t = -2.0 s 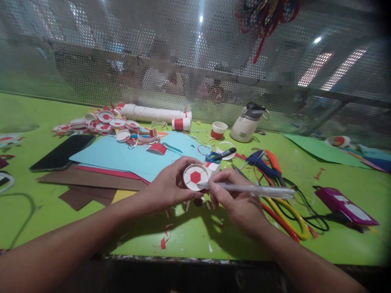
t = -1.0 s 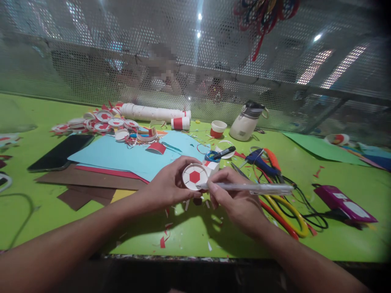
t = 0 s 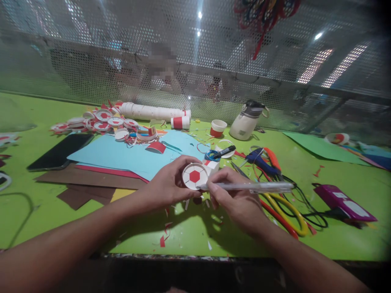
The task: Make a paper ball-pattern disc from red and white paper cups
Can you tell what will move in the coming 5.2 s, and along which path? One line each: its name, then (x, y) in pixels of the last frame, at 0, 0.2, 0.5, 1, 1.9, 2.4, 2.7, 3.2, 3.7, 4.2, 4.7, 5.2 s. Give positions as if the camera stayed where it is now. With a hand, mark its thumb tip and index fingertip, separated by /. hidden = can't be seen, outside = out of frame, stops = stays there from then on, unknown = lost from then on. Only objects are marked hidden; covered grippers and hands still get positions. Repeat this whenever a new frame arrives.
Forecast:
white paper disc with red hexagon: (194, 176) (194, 176) (195, 176) (195, 177) (197, 180) (200, 182) (197, 176) (194, 173) (196, 178) stops
silver pen: (246, 186) (245, 187) (245, 186) (245, 187) (266, 182) (242, 179) (239, 180) (265, 168) (242, 181) stops
left hand: (205, 195)/(202, 167) (204, 195)/(201, 167) (204, 195)/(201, 167) (204, 196)/(201, 168) (203, 198)/(207, 170) (204, 200)/(210, 169) (203, 192)/(201, 166) (198, 190)/(199, 164) (203, 197)/(201, 170) stops
right hand: (208, 184)/(210, 190) (208, 184)/(211, 190) (209, 182)/(211, 187) (208, 185)/(210, 192) (231, 161)/(225, 159) (207, 177)/(209, 168) (207, 176)/(212, 168) (235, 161)/(222, 163) (209, 176)/(209, 187) stops

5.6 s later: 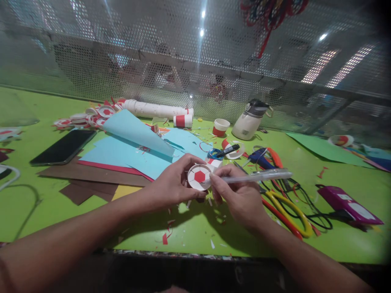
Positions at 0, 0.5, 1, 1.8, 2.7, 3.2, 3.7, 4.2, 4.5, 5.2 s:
white paper disc with red hexagon: (200, 177) (199, 177) (199, 176) (199, 176) (199, 176) (199, 176) (199, 176) (199, 175) (199, 175) (195, 168)
silver pen: (247, 178) (246, 179) (247, 178) (244, 179) (245, 180) (249, 180) (247, 181) (245, 180) (263, 177) (244, 174)
left hand: (209, 195)/(204, 169) (208, 197)/(205, 169) (208, 196)/(204, 168) (207, 197)/(203, 169) (207, 195)/(203, 168) (208, 195)/(204, 168) (207, 194)/(204, 168) (206, 194)/(204, 167) (207, 193)/(206, 166) (207, 186)/(202, 161)
right hand: (210, 175)/(214, 182) (210, 176)/(214, 183) (212, 175)/(215, 182) (208, 178)/(213, 186) (209, 177)/(212, 186) (212, 177)/(214, 183) (211, 178)/(213, 184) (210, 178)/(214, 187) (224, 169)/(222, 178) (227, 163)/(228, 147)

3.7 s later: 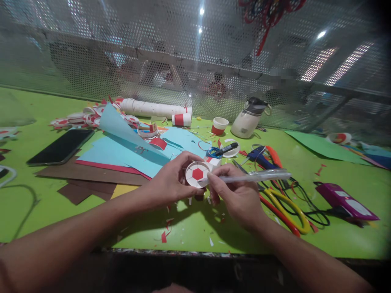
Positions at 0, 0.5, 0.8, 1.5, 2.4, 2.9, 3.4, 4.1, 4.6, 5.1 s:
white paper disc with red hexagon: (197, 174) (197, 174) (197, 174) (194, 167) (198, 173) (202, 176) (178, 149) (174, 152) stops
silver pen: (245, 178) (243, 178) (261, 175) (242, 171) (239, 163) (243, 153) (230, 172) hidden hidden hidden
cut red and white paper cup: (213, 163) (213, 163) (213, 163) (213, 163) (213, 163) (213, 163) (213, 163) (204, 165) (210, 147) (211, 149)
left hand: (206, 192)/(203, 167) (204, 192)/(202, 165) (205, 191)/(204, 164) (206, 185)/(200, 159) (207, 190)/(202, 165) (209, 191)/(205, 165) (191, 153)/(181, 148) (183, 157)/(174, 145) stops
right hand: (209, 176)/(212, 183) (208, 176)/(212, 185) (222, 167)/(220, 176) (226, 161)/(226, 145) (227, 158)/(227, 143) (233, 144)/(230, 139) (235, 166)/(238, 157) (211, 161)/(212, 153) (229, 147)/(224, 139) (231, 152)/(224, 136)

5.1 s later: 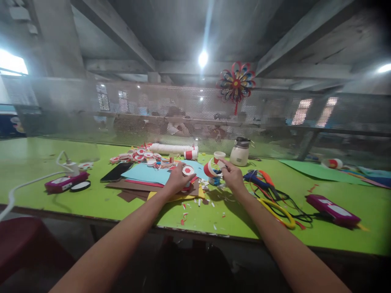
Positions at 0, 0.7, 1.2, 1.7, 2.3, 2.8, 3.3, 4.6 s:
cut red and white paper cup: (212, 168) (211, 168) (206, 176) (206, 175) (207, 174) (207, 173) (208, 162) (238, 156)
right hand: (224, 168)/(219, 160) (218, 167)/(219, 161) (213, 171)/(215, 168) (214, 171)/(215, 170) (214, 171)/(213, 170) (215, 169)/(213, 167) (215, 167)/(212, 166) (233, 162)/(235, 159)

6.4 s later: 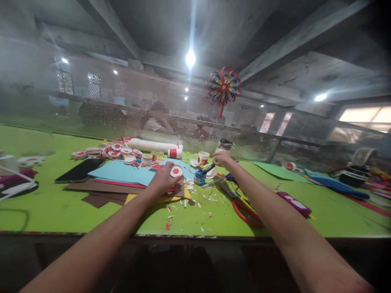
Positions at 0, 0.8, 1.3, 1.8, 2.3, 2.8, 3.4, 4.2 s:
white paper disc with red hexagon: (176, 172) (179, 171) (188, 184) (195, 186) (197, 193) stops
cut red and white paper cup: (219, 157) (196, 163) stops
black marker with blue tip: (208, 169) (207, 169) (207, 166) (207, 162) (206, 162) (207, 163) (211, 157) (211, 171)
left hand: (181, 176)/(176, 169) (186, 177)/(178, 168) (195, 191)/(189, 184) (199, 192)/(194, 188) (200, 201)/(199, 189) (199, 197)/(201, 183) (197, 198)/(199, 183) (197, 199)/(199, 177)
right hand: (211, 152)/(212, 151) (205, 167)/(206, 164) (204, 164)/(205, 163) (203, 162)/(203, 164) (201, 161)/(205, 166) (204, 161)/(209, 167) (212, 157)/(212, 158) (207, 172)/(207, 174)

